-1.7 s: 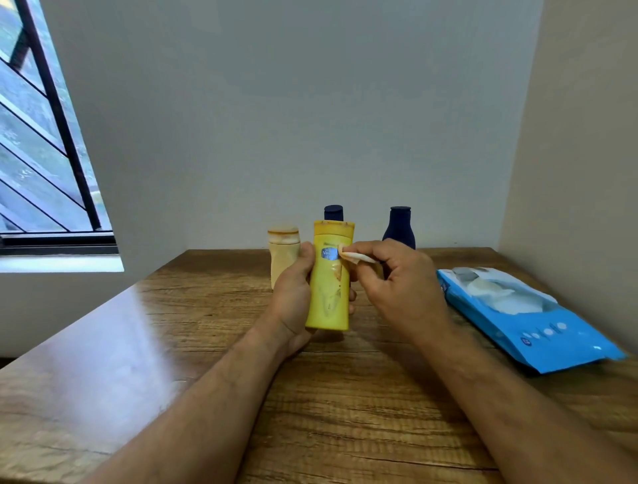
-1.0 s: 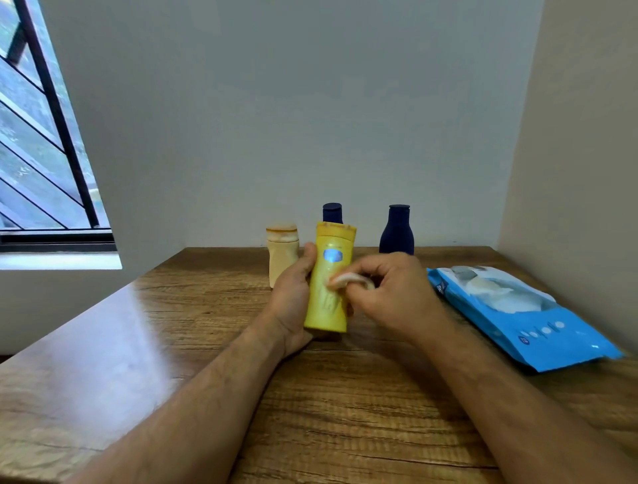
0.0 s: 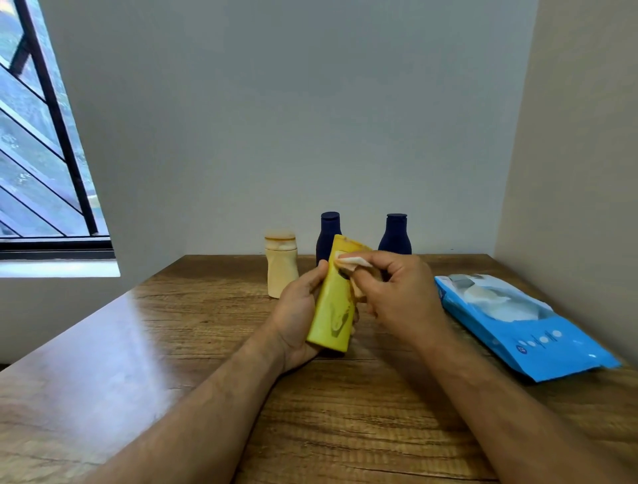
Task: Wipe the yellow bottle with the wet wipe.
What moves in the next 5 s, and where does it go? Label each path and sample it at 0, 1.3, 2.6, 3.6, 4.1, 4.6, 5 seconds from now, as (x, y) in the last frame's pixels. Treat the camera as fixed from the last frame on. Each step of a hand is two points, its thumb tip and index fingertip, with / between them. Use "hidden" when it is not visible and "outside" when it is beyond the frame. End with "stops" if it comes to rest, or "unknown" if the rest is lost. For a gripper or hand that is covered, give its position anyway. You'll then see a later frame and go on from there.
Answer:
yellow lotion bottle: (337, 294) (322, 283) (334, 289) (332, 285) (329, 286) (330, 290) (340, 298)
white wet wipe: (355, 264) (347, 298) (350, 284) (342, 304) (342, 316) (341, 303) (366, 253)
left hand: (327, 259)/(361, 279) (335, 259)/(343, 262) (323, 257)/(345, 244) (318, 256)/(340, 249) (310, 259)/(334, 266) (318, 261)/(337, 260) (339, 259)/(369, 284)
right hand: (349, 262)/(337, 255) (331, 291)/(330, 293) (341, 284)/(330, 281) (331, 304)/(324, 302) (336, 319)/(328, 319) (333, 308)/(324, 305) (358, 255)/(351, 254)

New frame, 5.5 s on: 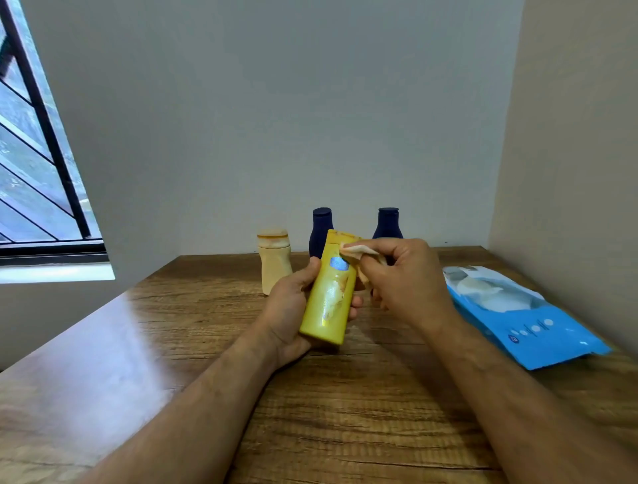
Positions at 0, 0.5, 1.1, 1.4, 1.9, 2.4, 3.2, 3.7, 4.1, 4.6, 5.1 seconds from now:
yellow lotion bottle: (331, 287) (334, 294) (310, 290) (309, 268) (315, 272) (322, 278) (313, 271) (315, 273) (323, 276) (326, 276) (314, 286)
white wet wipe: (361, 253) (357, 255) (368, 241) (356, 248) (344, 277) (352, 258) (342, 280) (344, 285) (355, 262) (361, 255) (364, 249)
left hand: (316, 254)/(356, 274) (323, 255)/(358, 273) (325, 263)/(322, 249) (327, 271)/(319, 236) (328, 282)/(328, 240) (333, 284)/(335, 245) (325, 284)/(322, 242) (325, 285)/(322, 245) (329, 291)/(332, 247) (340, 289)/(337, 251) (337, 287)/(326, 255)
right hand: (356, 249)/(344, 245) (354, 252)/(340, 248) (364, 236)/(354, 230) (355, 239)/(344, 232) (334, 269)/(324, 264) (341, 254)/(333, 246) (326, 272)/(324, 277) (327, 278)/(329, 283) (343, 257)/(342, 264) (349, 251)/(349, 261) (356, 246)/(351, 250)

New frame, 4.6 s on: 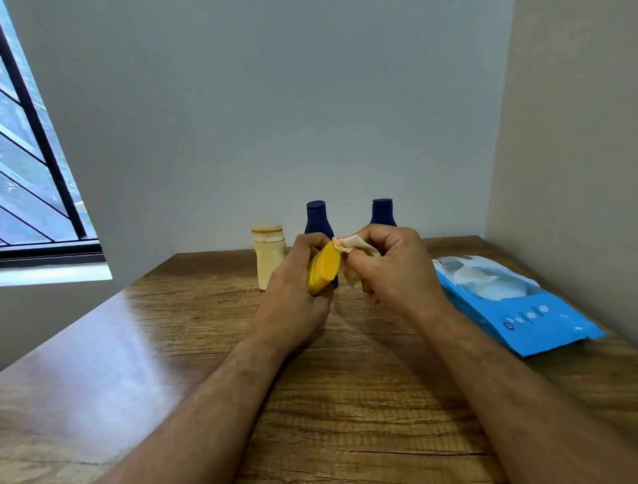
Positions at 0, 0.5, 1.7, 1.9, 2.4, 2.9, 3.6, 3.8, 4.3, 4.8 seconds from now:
yellow lotion bottle: (321, 269) (309, 279) (319, 273) (327, 269) (327, 267) (311, 270) (312, 267) (308, 269) stops
white wet wipe: (355, 247) (358, 241) (358, 241) (364, 234) (359, 243) (346, 266) (351, 248) (344, 266) stops
left hand: (335, 282)/(330, 244) (331, 280)/(320, 248) (316, 268)/(325, 243) (326, 259)/(326, 235) (338, 275)/(334, 250) (334, 284)/(321, 265) (307, 291)/(316, 260) (304, 290)/(309, 265) stops
right hand: (343, 243)/(342, 253) (350, 238)/(345, 242) (343, 236)/(345, 237) (352, 228)/(351, 231) (350, 245)/(346, 246) (333, 260)/(325, 259) (342, 244)/(333, 240) (330, 260)/(323, 259) stops

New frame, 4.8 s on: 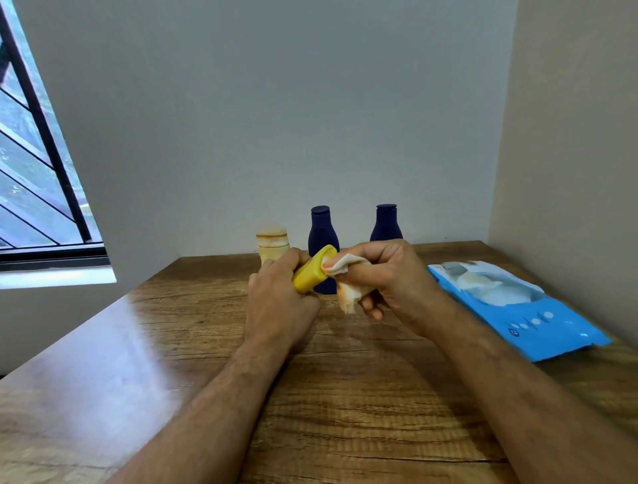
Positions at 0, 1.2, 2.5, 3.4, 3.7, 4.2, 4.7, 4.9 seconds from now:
yellow lotion bottle: (311, 271) (323, 263) (334, 255) (320, 276) (328, 264) (325, 256) (320, 278) (308, 276)
white wet wipe: (346, 272) (352, 267) (366, 241) (346, 271) (367, 240) (363, 243) (349, 259) (331, 298)
left hand: (308, 296)/(312, 274) (324, 259)/(316, 230) (313, 245)/(331, 242) (316, 244)/(332, 249) (342, 266)/(332, 233) (328, 266)/(330, 234) (315, 246)/(324, 247) (290, 239)/(312, 251)
right hand: (333, 265)/(326, 266) (341, 265)/(330, 262) (357, 238)/(350, 240) (331, 268)/(329, 270) (362, 234)/(352, 231) (353, 240)/(348, 241) (340, 256)/(333, 256) (321, 298)/(313, 298)

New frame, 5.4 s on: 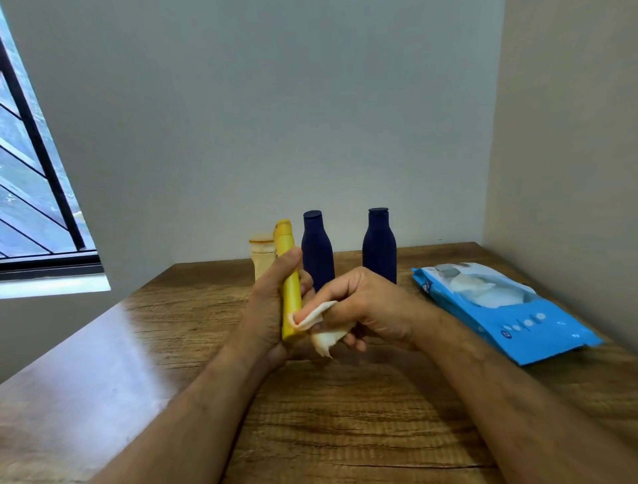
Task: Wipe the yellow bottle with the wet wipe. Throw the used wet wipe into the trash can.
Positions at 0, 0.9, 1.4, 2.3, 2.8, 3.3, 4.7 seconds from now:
yellow lotion bottle: (289, 280) (213, 268) (221, 266) (221, 265) (219, 266) (191, 269) hidden
white wet wipe: (320, 321) (330, 288) (327, 293) (329, 295) (324, 296) (232, 324) hidden
left hand: (304, 248)/(309, 274) (237, 255)/(191, 245) (249, 273)/(207, 262) (251, 286)/(207, 276) (256, 304)/(200, 287) (118, 372)/(66, 309) outside
right hand: (314, 318)/(297, 317) (325, 283)/(317, 278) (324, 287)/(315, 281) (323, 290)/(315, 282) (318, 296)/(314, 283) (236, 324)/(222, 324) unknown

